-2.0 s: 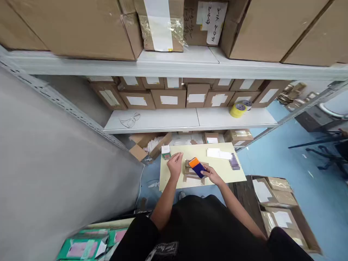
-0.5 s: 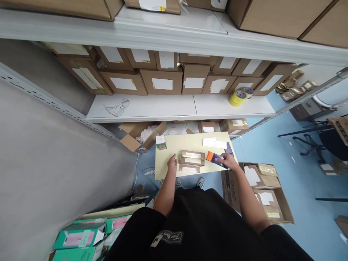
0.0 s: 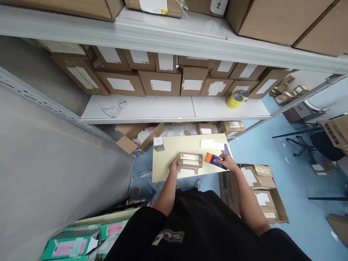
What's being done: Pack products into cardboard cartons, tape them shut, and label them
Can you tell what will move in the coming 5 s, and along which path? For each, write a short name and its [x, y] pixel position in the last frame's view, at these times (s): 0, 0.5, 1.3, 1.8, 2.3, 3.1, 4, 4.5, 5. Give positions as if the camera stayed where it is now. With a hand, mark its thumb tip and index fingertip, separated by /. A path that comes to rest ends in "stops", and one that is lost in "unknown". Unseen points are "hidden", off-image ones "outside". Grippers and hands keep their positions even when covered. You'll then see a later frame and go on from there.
small brown cardboard carton: [190, 162] [191, 162] [195, 160] [197, 159] [196, 159] [198, 159] [193, 154] stops
left hand: [178, 156]/[178, 160] [180, 158]/[177, 158] [186, 165]/[187, 153] [188, 160]/[184, 151] [184, 155]/[182, 154] [184, 155]/[183, 154] [177, 153]/[176, 151] [181, 160]/[175, 152] [182, 157]/[182, 161]
right hand: [214, 160]/[220, 162] [212, 160]/[219, 162] [215, 164]/[222, 166] [214, 162]/[220, 165] [216, 164]/[220, 166] [211, 158]/[212, 159] [201, 155]/[201, 154] [199, 160]/[201, 152] [199, 160]/[198, 158]

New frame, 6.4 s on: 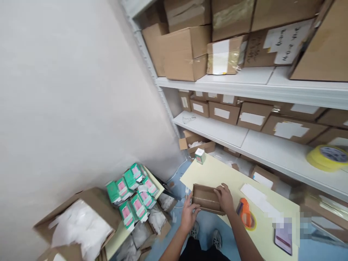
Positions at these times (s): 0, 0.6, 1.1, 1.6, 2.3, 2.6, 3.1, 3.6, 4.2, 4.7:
small brown cardboard carton: [208, 199] [157, 227] outside outside outside outside outside [132, 233] [200, 183] [212, 178]
bunch of white paper strips: hidden hidden hidden hidden [82, 227] [77, 231] [76, 250] [141, 223] [202, 184] [212, 177]
left hand: [198, 207]/[200, 205] [154, 244]/[155, 240] outside outside outside outside outside [135, 251]/[136, 246] [193, 194]/[195, 191] [206, 184]/[209, 183]
right hand: [216, 189]/[216, 190] [167, 204]/[169, 193] [102, 251]/[102, 239] [76, 243]/[70, 225] [76, 232]/[78, 229] [76, 235]/[77, 233] [78, 250]/[75, 249] [139, 236]/[136, 223] [204, 192]/[205, 182] [213, 180]/[216, 174]

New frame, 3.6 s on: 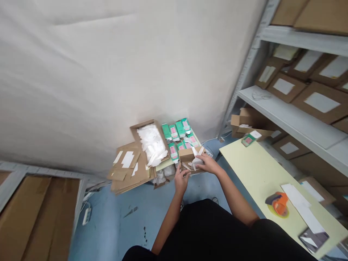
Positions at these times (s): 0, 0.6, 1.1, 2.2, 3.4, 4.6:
small brown cardboard carton: [192, 161] [257, 157] [267, 160] [264, 157] [262, 164] [219, 165]
green and white product box: [251, 138] [251, 138] [251, 138] [251, 134] [256, 167] [217, 167]
bunch of white paper strips: [197, 159] [254, 159] [268, 159] [268, 158] hidden hidden
left hand: [188, 173]/[189, 171] [242, 162]/[244, 161] [251, 162]/[255, 162] [253, 126]/[252, 123] [249, 164]/[254, 162] [212, 175]/[213, 176]
right hand: [197, 166]/[195, 157] [258, 165]/[260, 159] [273, 161]/[276, 158] [262, 134]/[262, 136] unknown

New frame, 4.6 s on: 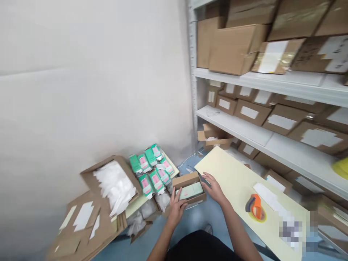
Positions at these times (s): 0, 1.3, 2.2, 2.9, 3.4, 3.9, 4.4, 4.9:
small brown cardboard carton: [189, 190] [112, 238] [135, 206] [213, 173] [237, 171] [231, 173] stops
green and white product box: [191, 191] [130, 229] [142, 207] [214, 178] [236, 178] [232, 179] [234, 180] hidden
small bunch of white paper strips: hidden [120, 207] [138, 203] [211, 171] [237, 169] [230, 170] [230, 168] [233, 172]
left hand: [185, 203]/[187, 203] [107, 257]/[112, 254] [133, 223]/[138, 221] [205, 185]/[208, 186] [227, 176]/[228, 178] [217, 172]/[221, 166] [221, 171]/[224, 165] [227, 167]/[228, 159]
right hand: [203, 183]/[200, 177] [120, 204]/[118, 205] [142, 203]/[136, 196] [228, 180]/[228, 168] [250, 182]/[257, 173] [233, 183]/[237, 178] [239, 183]/[246, 182] [229, 194]/[234, 184]

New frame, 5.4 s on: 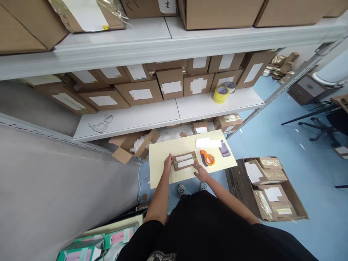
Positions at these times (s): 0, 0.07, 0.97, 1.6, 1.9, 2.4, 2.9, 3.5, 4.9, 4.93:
orange and blue tape dispenser: [207, 158] [207, 158] [205, 157] [198, 150] [189, 158] [191, 155] [195, 151] [197, 149] stops
small brown cardboard carton: [185, 161] [185, 162] [184, 160] [184, 161] [181, 162] [184, 160] [194, 162] stops
left hand: [171, 155]/[174, 157] [175, 157]/[175, 159] [178, 159]/[170, 156] [178, 160]/[171, 156] [178, 160]/[171, 156] [180, 160]/[173, 157] [181, 149]/[182, 146] [196, 155]/[198, 153] [199, 154]/[200, 155] [199, 154]/[200, 155]
right hand: [195, 174]/[192, 164] [197, 170]/[194, 162] [203, 162]/[203, 158] [195, 155]/[197, 153] [186, 162]/[191, 160] [188, 163]/[192, 156] [196, 158]/[196, 153] [200, 153]/[200, 152] stops

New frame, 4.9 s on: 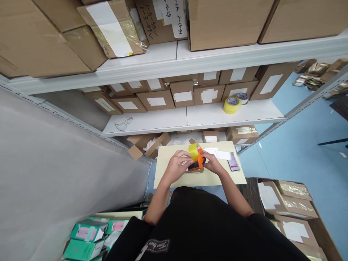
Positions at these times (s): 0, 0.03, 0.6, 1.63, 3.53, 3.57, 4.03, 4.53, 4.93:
orange and blue tape dispenser: [196, 157] [196, 157] [194, 158] [200, 166] [201, 164] [203, 163] [216, 163] [184, 163] [173, 168]
small brown cardboard carton: [194, 170] [194, 170] [194, 170] [194, 170] [190, 165] [190, 165] [189, 165] [172, 165] [166, 168]
left hand: [194, 161]/[196, 163] [194, 161]/[196, 162] [188, 157]/[190, 158] [176, 158]/[176, 161] [183, 163]/[181, 163] [183, 163]/[181, 163] [180, 162]/[182, 164] [165, 160]/[168, 161] [166, 161]/[168, 161]
right hand: [198, 163]/[198, 161] [198, 163]/[198, 161] [197, 167]/[197, 162] [199, 167]/[204, 167] [197, 166]/[205, 162] [199, 165]/[207, 162] [211, 164]/[219, 162] [181, 163]/[190, 162] [172, 167]/[179, 168]

